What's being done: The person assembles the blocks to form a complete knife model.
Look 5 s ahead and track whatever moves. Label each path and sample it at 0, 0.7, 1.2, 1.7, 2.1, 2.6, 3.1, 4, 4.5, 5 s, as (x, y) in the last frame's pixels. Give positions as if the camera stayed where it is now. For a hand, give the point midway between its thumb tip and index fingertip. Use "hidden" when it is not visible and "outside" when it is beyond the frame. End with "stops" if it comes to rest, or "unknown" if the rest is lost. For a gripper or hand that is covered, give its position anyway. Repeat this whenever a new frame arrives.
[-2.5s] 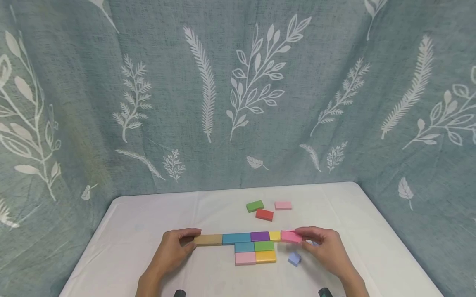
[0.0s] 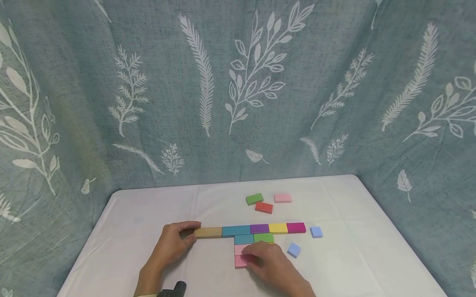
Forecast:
light pink rectangular block: (283, 198) (283, 198) (283, 198) (283, 198) (283, 198) (283, 198) (283, 198) (290, 229) (280, 246) (269, 257)
left hand: (191, 229) (223, 243) (236, 259) stops
right hand: (231, 256) (240, 245) (266, 219) (280, 196) (278, 191) (275, 194) (276, 195) (283, 227) (272, 241) (263, 252)

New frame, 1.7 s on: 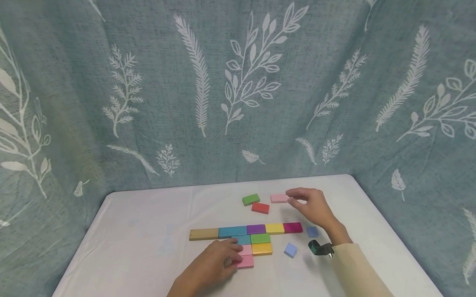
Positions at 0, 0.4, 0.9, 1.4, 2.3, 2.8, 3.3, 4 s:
light pink rectangular block: (279, 198) (279, 198) (279, 198) (280, 198) (286, 229) (276, 247) (265, 258) (264, 259)
right hand: (277, 196) (274, 192) (272, 194) (272, 195) (279, 227) (269, 241) (260, 252) (256, 253)

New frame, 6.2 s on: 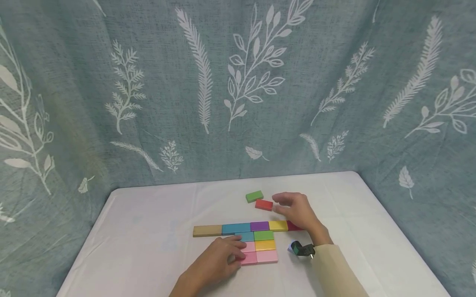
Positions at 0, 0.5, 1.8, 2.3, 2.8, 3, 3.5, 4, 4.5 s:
red rectangular block: (264, 205) (264, 205) (296, 224) (293, 232) (284, 234) stops
right hand: (262, 202) (258, 201) (291, 222) (286, 226) (277, 228) stops

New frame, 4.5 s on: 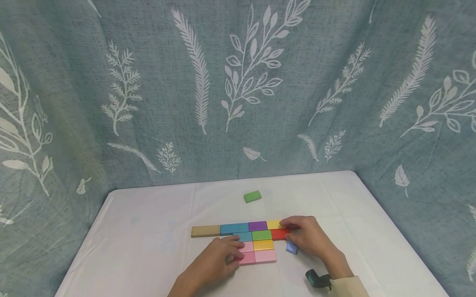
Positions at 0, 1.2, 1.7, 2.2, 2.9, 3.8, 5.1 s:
green rectangular block: (253, 196) (253, 196) (252, 197) (254, 197) (268, 225) (278, 244) (284, 243)
small light blue square block: (292, 247) (292, 247) (292, 247) (292, 247) (292, 247) hidden (302, 247)
right hand: (272, 228) (253, 188) (245, 189) (248, 193) (263, 221) (272, 240) (277, 240)

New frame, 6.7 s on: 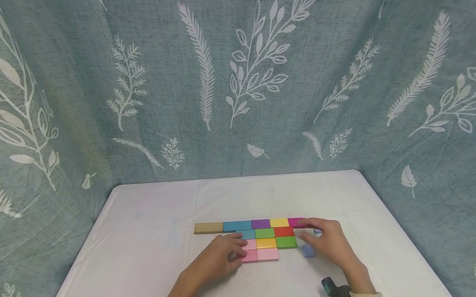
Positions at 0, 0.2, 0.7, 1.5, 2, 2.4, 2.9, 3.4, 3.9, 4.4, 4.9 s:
small light blue square block: (318, 229) (318, 229) (318, 229) (318, 227) (318, 227) (318, 227) (310, 228) (301, 231) stops
right hand: (287, 226) (296, 219) (308, 217) (307, 221) (308, 223) (308, 222) (299, 223) (291, 226) (288, 227) stops

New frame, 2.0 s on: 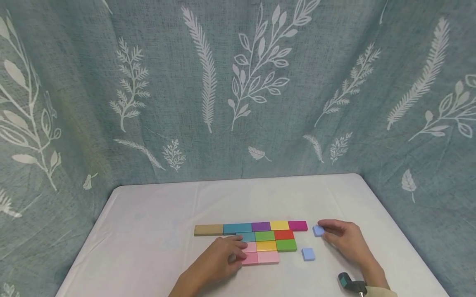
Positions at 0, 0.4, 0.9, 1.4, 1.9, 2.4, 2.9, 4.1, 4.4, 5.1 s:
small light blue square block: (318, 230) (318, 230) (310, 230) (301, 234) stops
right hand: (308, 226) (308, 225) (300, 226) (291, 229) (288, 230) (286, 229) (286, 231) (302, 237) (307, 242) (296, 249)

